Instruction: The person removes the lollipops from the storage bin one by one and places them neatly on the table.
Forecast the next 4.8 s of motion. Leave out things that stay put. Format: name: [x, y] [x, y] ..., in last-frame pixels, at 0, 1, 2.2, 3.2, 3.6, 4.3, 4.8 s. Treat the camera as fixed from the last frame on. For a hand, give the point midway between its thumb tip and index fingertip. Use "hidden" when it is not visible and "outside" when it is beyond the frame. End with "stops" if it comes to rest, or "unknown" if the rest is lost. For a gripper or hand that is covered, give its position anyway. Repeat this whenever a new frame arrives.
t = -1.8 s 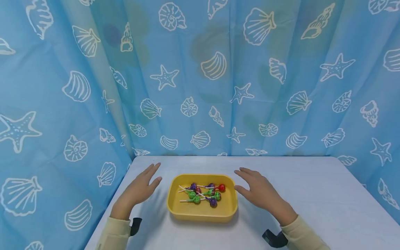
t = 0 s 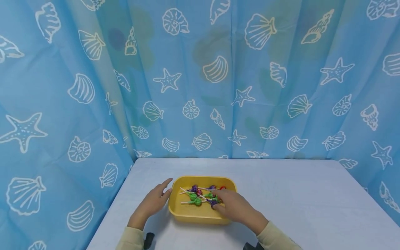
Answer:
purple lollipop: [212, 203] [212, 203] [212, 203] [213, 202] [215, 200] [220, 195] [228, 189]
right hand: [215, 198] [216, 202] [216, 204] [215, 201] [218, 199] [222, 193] [231, 188]

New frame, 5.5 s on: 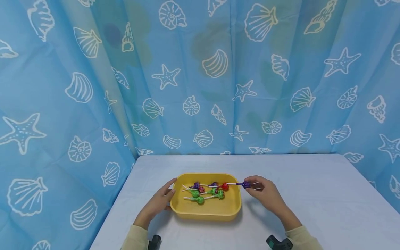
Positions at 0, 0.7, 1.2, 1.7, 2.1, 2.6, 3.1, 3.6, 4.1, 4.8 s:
purple lollipop: [243, 184] [255, 183] [257, 185] [258, 188] stops
right hand: [246, 182] [258, 181] [260, 184] [261, 186] [260, 187] [260, 187] [260, 186] [253, 183] [243, 182] [231, 184]

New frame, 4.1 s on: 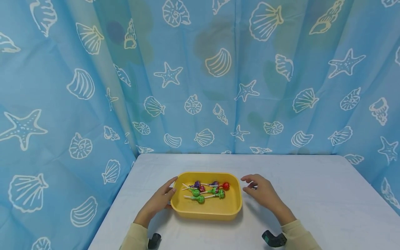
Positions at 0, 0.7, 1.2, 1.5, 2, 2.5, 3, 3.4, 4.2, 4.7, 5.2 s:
green lollipop: [220, 194] [220, 194] [220, 194] [220, 194] [220, 194] [220, 194] [219, 197] [219, 197] [219, 191] [221, 188] [225, 186]
right hand: [244, 182] [232, 184] [224, 186] [221, 189] [221, 189] [221, 192] [222, 194] [221, 196] [220, 188] [223, 185] [227, 185]

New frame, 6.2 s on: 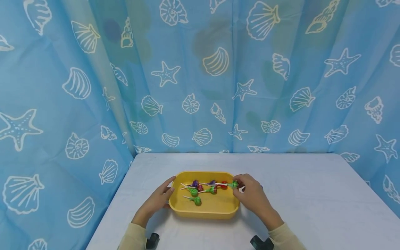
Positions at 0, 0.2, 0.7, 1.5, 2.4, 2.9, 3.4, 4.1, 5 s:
green lollipop: [233, 185] [234, 185] [239, 186] [249, 188] [259, 191] [261, 193] [258, 194] stops
right hand: [235, 182] [236, 183] [240, 184] [251, 185] [261, 188] [263, 191] [261, 191] [260, 192] [253, 186]

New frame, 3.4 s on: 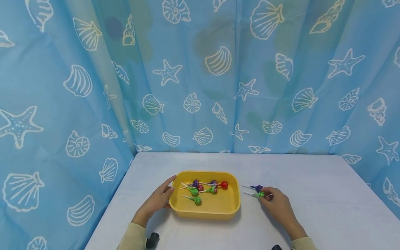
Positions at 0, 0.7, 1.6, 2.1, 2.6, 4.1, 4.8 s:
right hand: [262, 192] [261, 192] [254, 186] [245, 184] [234, 183] [216, 187] [216, 187]

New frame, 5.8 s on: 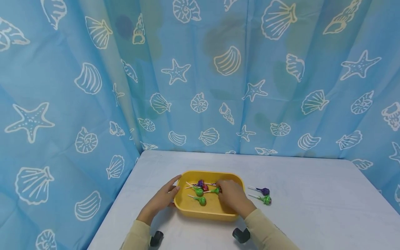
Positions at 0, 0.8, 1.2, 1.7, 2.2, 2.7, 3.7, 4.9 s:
green lollipop: [216, 191] [217, 193] [219, 191] [220, 191] [221, 190] [225, 190] [237, 190] [248, 194]
right hand: [219, 188] [221, 191] [222, 189] [223, 189] [224, 189] [227, 188] [239, 188] [250, 192]

